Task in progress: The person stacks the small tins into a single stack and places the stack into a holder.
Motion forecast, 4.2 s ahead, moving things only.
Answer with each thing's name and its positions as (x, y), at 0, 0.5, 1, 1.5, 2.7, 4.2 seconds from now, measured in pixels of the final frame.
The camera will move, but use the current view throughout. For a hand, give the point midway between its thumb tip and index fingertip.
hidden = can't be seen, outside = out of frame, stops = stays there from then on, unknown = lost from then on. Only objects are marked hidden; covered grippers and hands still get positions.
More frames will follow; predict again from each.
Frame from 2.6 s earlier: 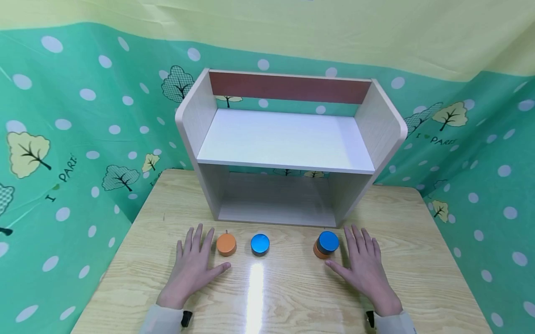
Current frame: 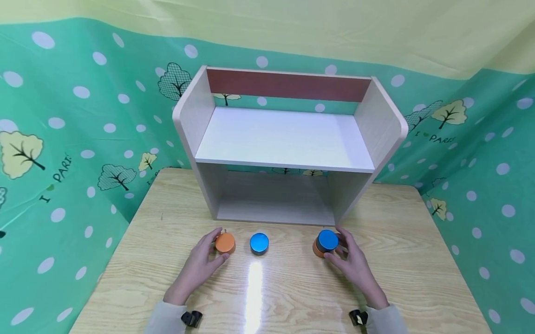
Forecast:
small orange tin: (225, 243) (225, 243) (225, 243) (225, 242) (230, 241) (261, 225)
left hand: (220, 244) (220, 243) (219, 243) (219, 243) (224, 240) (258, 224)

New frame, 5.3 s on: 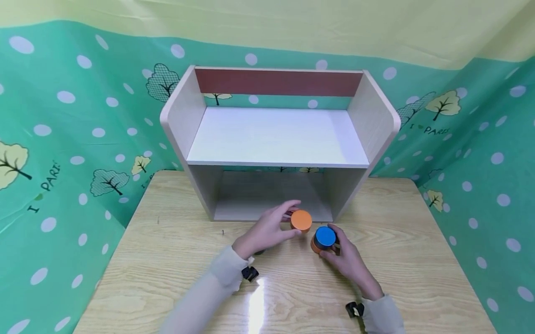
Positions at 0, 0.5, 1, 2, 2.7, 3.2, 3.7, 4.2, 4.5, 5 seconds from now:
small orange tin: (301, 221) (320, 223) (328, 229) stops
left hand: (299, 219) (319, 220) (327, 226) (327, 229) (306, 224) (288, 224) (272, 225) (258, 229) (254, 232) (252, 237)

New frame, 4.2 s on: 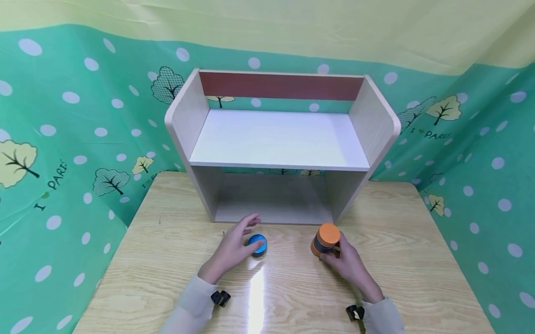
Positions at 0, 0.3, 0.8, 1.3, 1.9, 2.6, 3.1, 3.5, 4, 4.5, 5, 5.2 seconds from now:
left hand: (259, 230) (255, 233) (253, 238) (253, 241) (254, 242) (253, 243) (252, 246) (253, 246) (254, 246) (255, 245) stops

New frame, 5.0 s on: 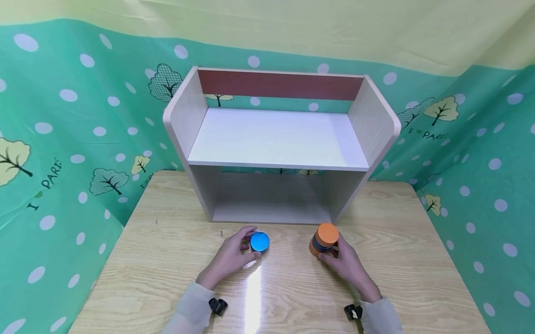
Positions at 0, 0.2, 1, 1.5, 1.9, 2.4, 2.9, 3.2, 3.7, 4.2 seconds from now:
small blue-lidded tin: (259, 242) (260, 241) (263, 238) (267, 235) (272, 233) (279, 233) (286, 231) (292, 229) (304, 225) (313, 223)
left hand: (256, 243) (256, 242) (259, 239) (263, 235) (268, 233) (276, 232) (283, 231) (290, 228) (301, 223) (312, 221)

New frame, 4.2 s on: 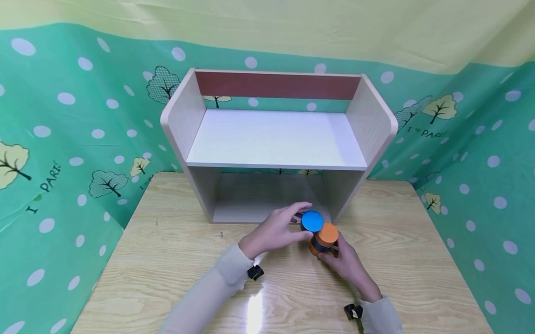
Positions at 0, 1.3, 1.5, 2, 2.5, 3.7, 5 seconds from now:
small blue-lidded tin: (312, 223) (331, 227) stops
left hand: (311, 221) (330, 226) (330, 226) (331, 227) (331, 227) (312, 233) (315, 240)

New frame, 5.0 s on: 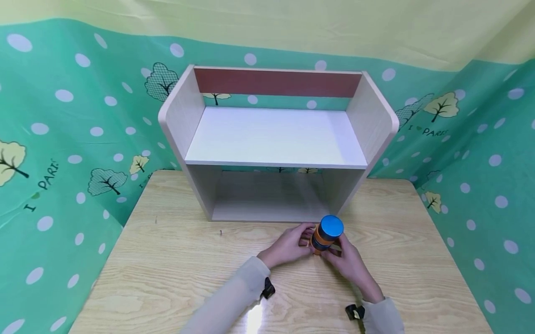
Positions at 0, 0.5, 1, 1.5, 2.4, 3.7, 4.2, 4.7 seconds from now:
small orange tin: (325, 239) (325, 239) (325, 239) (326, 239) (311, 235) (281, 234) stops
small blue-lidded tin: (331, 227) (331, 227) (331, 227) (332, 227) (316, 223) (284, 221) (279, 220) (280, 218)
pair of stacked blue and orange tins: (320, 247) (320, 247) (320, 247) (321, 247) (308, 244) (280, 243) stops
left hand: (314, 239) (314, 240) (315, 240) (314, 241) (302, 238) (274, 236) (269, 236) (269, 234)
right hand: (323, 244) (322, 244) (323, 244) (323, 244) (309, 240) (282, 237) stops

